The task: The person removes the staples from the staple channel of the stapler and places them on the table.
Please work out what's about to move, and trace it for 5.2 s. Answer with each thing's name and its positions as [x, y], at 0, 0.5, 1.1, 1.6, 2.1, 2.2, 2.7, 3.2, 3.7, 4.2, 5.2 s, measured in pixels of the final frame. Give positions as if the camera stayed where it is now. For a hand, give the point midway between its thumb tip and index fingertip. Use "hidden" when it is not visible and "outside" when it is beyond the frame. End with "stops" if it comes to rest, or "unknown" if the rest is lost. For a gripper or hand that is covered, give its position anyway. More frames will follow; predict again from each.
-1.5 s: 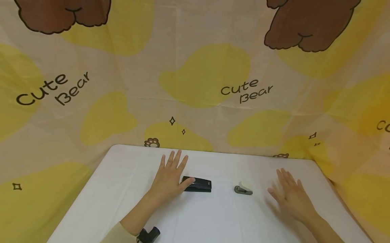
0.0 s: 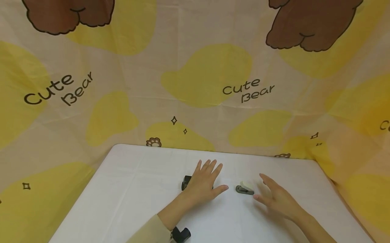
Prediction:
small white stapler: [245, 188] [245, 188] [245, 188] [247, 188] [246, 188] [247, 188] [245, 192] [244, 195] [243, 198] [241, 200] [233, 208]
left hand: [222, 176] [230, 177] [239, 181] [242, 185] [242, 185] [242, 186] [240, 188] [239, 192] [237, 196] [235, 198] [226, 206]
right hand: [255, 185] [253, 187] [252, 188] [250, 192] [250, 192] [250, 193] [249, 195] [248, 199] [246, 202] [244, 205] [236, 212]

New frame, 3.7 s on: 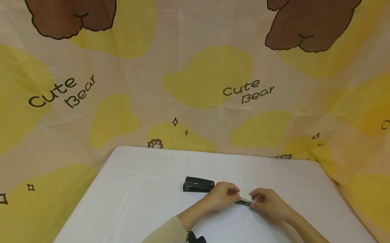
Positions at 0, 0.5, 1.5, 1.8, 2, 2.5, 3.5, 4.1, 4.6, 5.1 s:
small white stapler: [244, 199] [242, 201] [234, 209] [231, 212] [230, 213] [225, 217] [217, 216] stops
left hand: [238, 196] [236, 199] [227, 207] [225, 210] [223, 213] [217, 217] [209, 216] [205, 218] stops
right hand: [248, 203] [246, 205] [237, 213] [235, 216] [234, 218] [229, 221] [221, 221] [218, 217] [214, 215] [212, 215]

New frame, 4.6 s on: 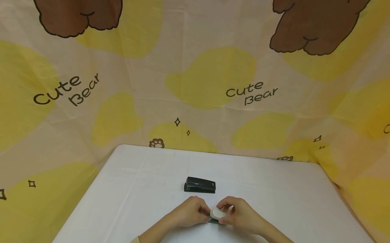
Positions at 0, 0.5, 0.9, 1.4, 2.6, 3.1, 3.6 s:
right hand: [216, 216] [213, 215] [212, 216] [213, 216] [221, 215] [226, 215] [229, 216]

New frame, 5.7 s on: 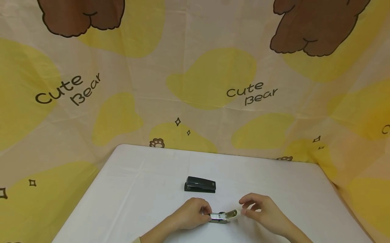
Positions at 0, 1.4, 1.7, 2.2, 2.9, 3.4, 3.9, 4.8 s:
small white stapler: [222, 217] [218, 218] [217, 218] [218, 218] [217, 218] [215, 219] stops
right hand: [238, 209] [217, 224] [216, 224] [216, 224] [215, 221] [213, 219] stops

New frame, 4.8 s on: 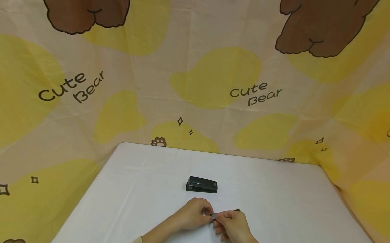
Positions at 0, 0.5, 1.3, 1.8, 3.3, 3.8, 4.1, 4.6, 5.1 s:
small white stapler: [214, 221] [215, 220] [222, 218] stops
strip of silver staples: [215, 216] [216, 215] [228, 210] [243, 202] [277, 206] [278, 207] stops
right hand: [214, 219] [217, 217] [227, 211] [244, 202] [278, 208] [279, 210] [280, 211] [283, 210] [272, 201]

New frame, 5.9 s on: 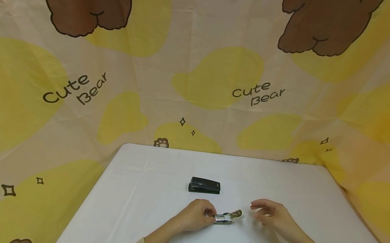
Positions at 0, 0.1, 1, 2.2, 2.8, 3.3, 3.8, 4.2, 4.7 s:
small white stapler: [227, 218] [227, 218] [228, 218] [237, 215] [246, 209] [251, 202] [253, 197] stops
left hand: [213, 221] [213, 221] [213, 221] [222, 217] [231, 210] [235, 204] [236, 200] stops
right hand: [251, 211] [248, 213] [238, 217] [246, 213] [254, 207] [259, 201] [261, 195] [263, 192] [263, 193]

